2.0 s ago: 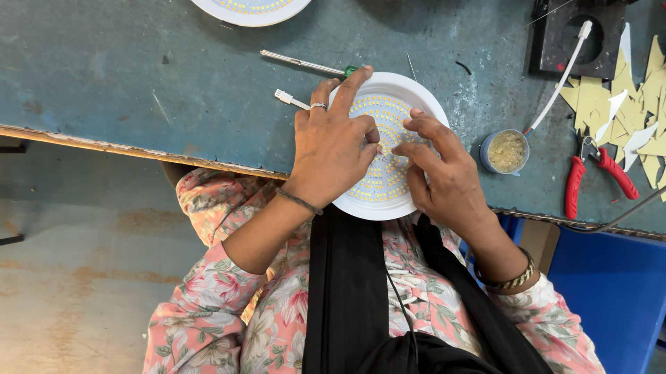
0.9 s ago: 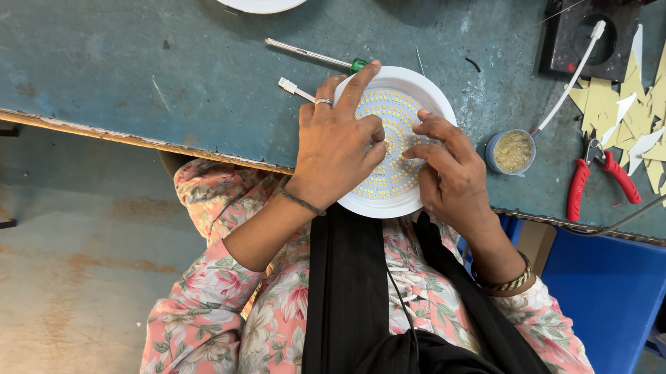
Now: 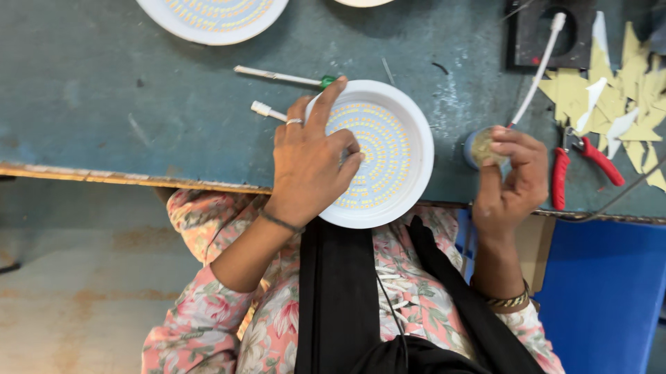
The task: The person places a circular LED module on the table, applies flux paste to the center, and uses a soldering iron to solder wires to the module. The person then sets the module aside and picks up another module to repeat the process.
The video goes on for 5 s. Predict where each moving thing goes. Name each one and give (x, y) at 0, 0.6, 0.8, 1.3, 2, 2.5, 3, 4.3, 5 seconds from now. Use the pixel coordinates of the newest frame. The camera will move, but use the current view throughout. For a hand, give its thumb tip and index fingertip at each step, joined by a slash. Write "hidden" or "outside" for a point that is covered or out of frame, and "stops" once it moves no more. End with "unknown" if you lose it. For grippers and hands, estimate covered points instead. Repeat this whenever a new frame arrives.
round white LED module: (362, 154) (350, 156) (348, 154) (350, 156) (358, 155) (348, 152) (357, 155) (363, 161) (359, 155)
small blue flux cup: (485, 149) (481, 147) (482, 144) (481, 142) (501, 148) (379, 169) (393, 166) (403, 167) (383, 157)
left hand: (358, 160)/(347, 158) (345, 161)/(338, 153) (345, 160)/(338, 152) (349, 156)/(342, 149) (340, 173)/(349, 159) (337, 175)/(338, 160) (354, 159)/(355, 156) (357, 165)/(354, 161) (351, 150)/(351, 149)
right hand: (482, 153)/(487, 149) (447, 168)/(525, 125) (454, 162)/(494, 131) (456, 155)/(484, 130) (469, 161)/(574, 130) (381, 197)/(430, 122) (394, 195)/(450, 126) (401, 193)/(469, 123) (395, 184)/(429, 104)

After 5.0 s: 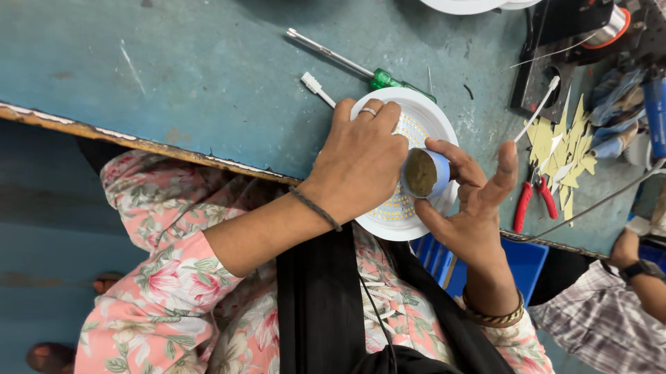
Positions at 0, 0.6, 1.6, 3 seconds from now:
small blue flux cup: (426, 172) (426, 167) (434, 159) (440, 160)
left hand: (392, 158)/(389, 156) (399, 155)/(399, 154) stops
right hand: (417, 197)/(508, 144) (419, 194)/(526, 127) (421, 190)/(529, 102) (426, 190)/(539, 101)

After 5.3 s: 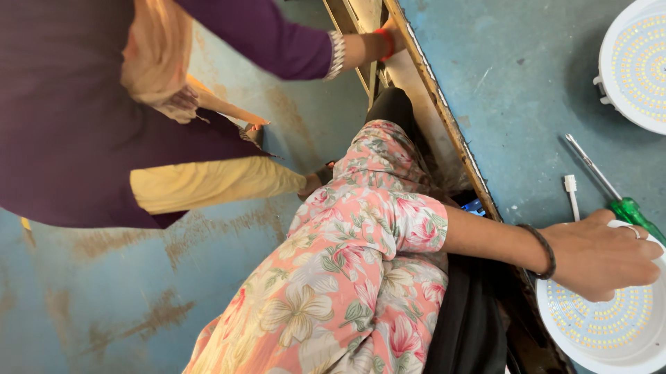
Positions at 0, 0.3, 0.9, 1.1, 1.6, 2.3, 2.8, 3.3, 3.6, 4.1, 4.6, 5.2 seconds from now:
round white LED module: (604, 299) (606, 299) (596, 308) (589, 313) (571, 303) (589, 270) (581, 262) stops
thin piece of solder wire: (653, 250) (653, 250) (653, 250) (653, 250) (653, 250) (653, 250) (598, 320) outside outside outside hidden hidden
left hand: (613, 284)/(631, 278) (624, 288)/(624, 291) (575, 291)/(576, 292) (567, 300)/(570, 297) (567, 296)/(573, 293) (619, 308)/(634, 305) (594, 315)/(628, 308) outside outside outside (597, 337)/(593, 321) outside

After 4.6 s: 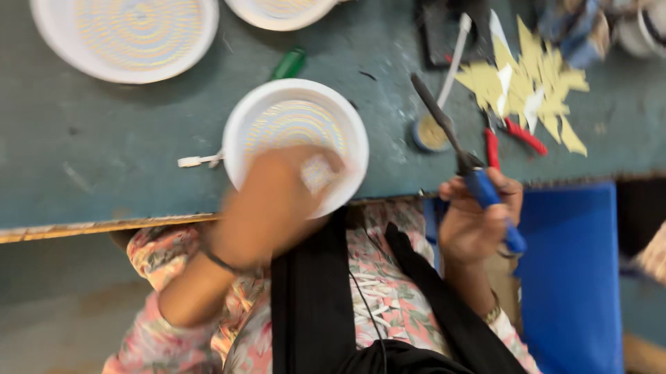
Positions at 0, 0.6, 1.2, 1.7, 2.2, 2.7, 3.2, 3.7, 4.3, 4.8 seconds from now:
blue-handled soldering iron: (471, 171) (400, 214) (378, 225) (378, 235) (394, 214) (370, 217) (372, 219) (374, 221) (376, 227) (372, 228)
flat metal file: hidden hidden hidden hidden hidden (427, 263) (438, 227) (412, 218) (399, 182) (402, 194)
left hand: (340, 183)/(336, 172) (398, 224)/(413, 232) (378, 244)/(388, 241) (383, 254)/(378, 258) (410, 238)/(394, 234) (389, 229)/(387, 215) (385, 227)/(386, 216) (388, 227)/(384, 219) (389, 230)/(384, 223) (386, 233)/(384, 231)
right hand: (496, 210)/(492, 178) (386, 244)/(423, 231) (426, 232)/(417, 234) (453, 116)/(453, 107) (431, 189)/(432, 171) (443, 319)/(441, 289) (445, 282)/(452, 257) (427, 280)/(430, 253) (418, 254)/(420, 223) (416, 246)/(417, 216)

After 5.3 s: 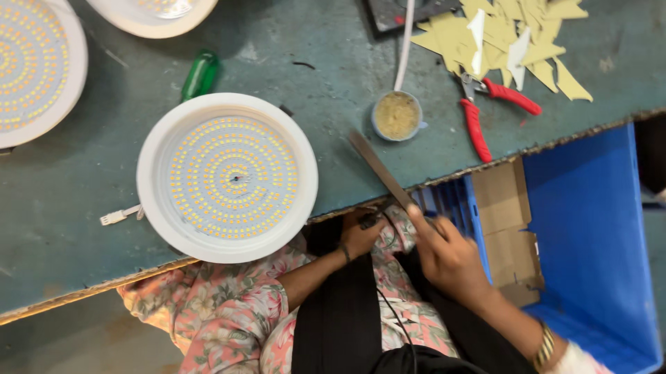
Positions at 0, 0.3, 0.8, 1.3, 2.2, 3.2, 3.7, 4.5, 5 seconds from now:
blue-handled soldering iron: (369, 219) (367, 219) (365, 210) (388, 228) (446, 127) (489, 116) (443, 131) (449, 160) (449, 160)
thin piece of solder wire: (113, 57) (113, 57) (113, 57) hidden hidden hidden hidden (348, 165) (349, 165)
flat metal file: (382, 171) (393, 192) (439, 230) hidden hidden hidden hidden hidden hidden
left hand: (387, 220)/(382, 215) (384, 215)/(380, 215) (382, 213)/(375, 212) (404, 241)/(401, 247) (498, 166)/(507, 96) (125, 1)/outside (121, 33)/(110, 28) (318, 195)/(307, 194) (318, 193)/(308, 192)
right hand: (418, 237)/(413, 207) (423, 251)/(417, 220) (449, 270)/(455, 248) (394, 142)/(411, 103) (484, 182)/(462, 142) (526, 132)/(496, 117) (487, 137)/(458, 126) (479, 153)/(455, 154) (478, 154)/(454, 155)

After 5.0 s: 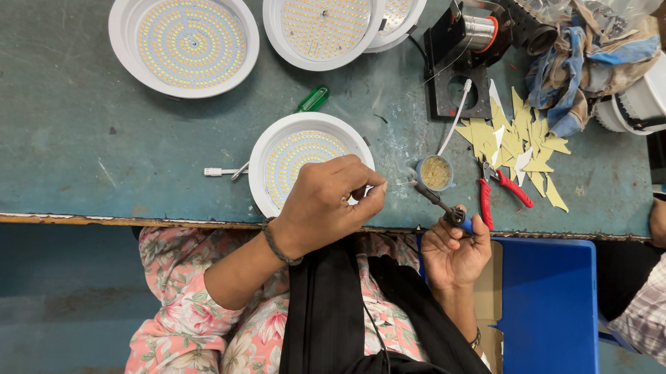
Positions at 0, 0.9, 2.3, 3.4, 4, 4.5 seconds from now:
blue-handled soldering iron: (456, 216) (458, 221) (459, 219) (460, 199) stops
thin piece of solder wire: (399, 184) (405, 187) hidden (358, 108) stops
left hand: (383, 189)/(376, 186) (396, 193)/(388, 190) (398, 161)/(394, 155) (311, 174)/(312, 169) stops
right hand: (478, 218)/(462, 212) (480, 222)/(463, 215) (481, 221)/(465, 215) (495, 207)/(468, 196) (490, 208)/(465, 199) (488, 210)/(463, 199)

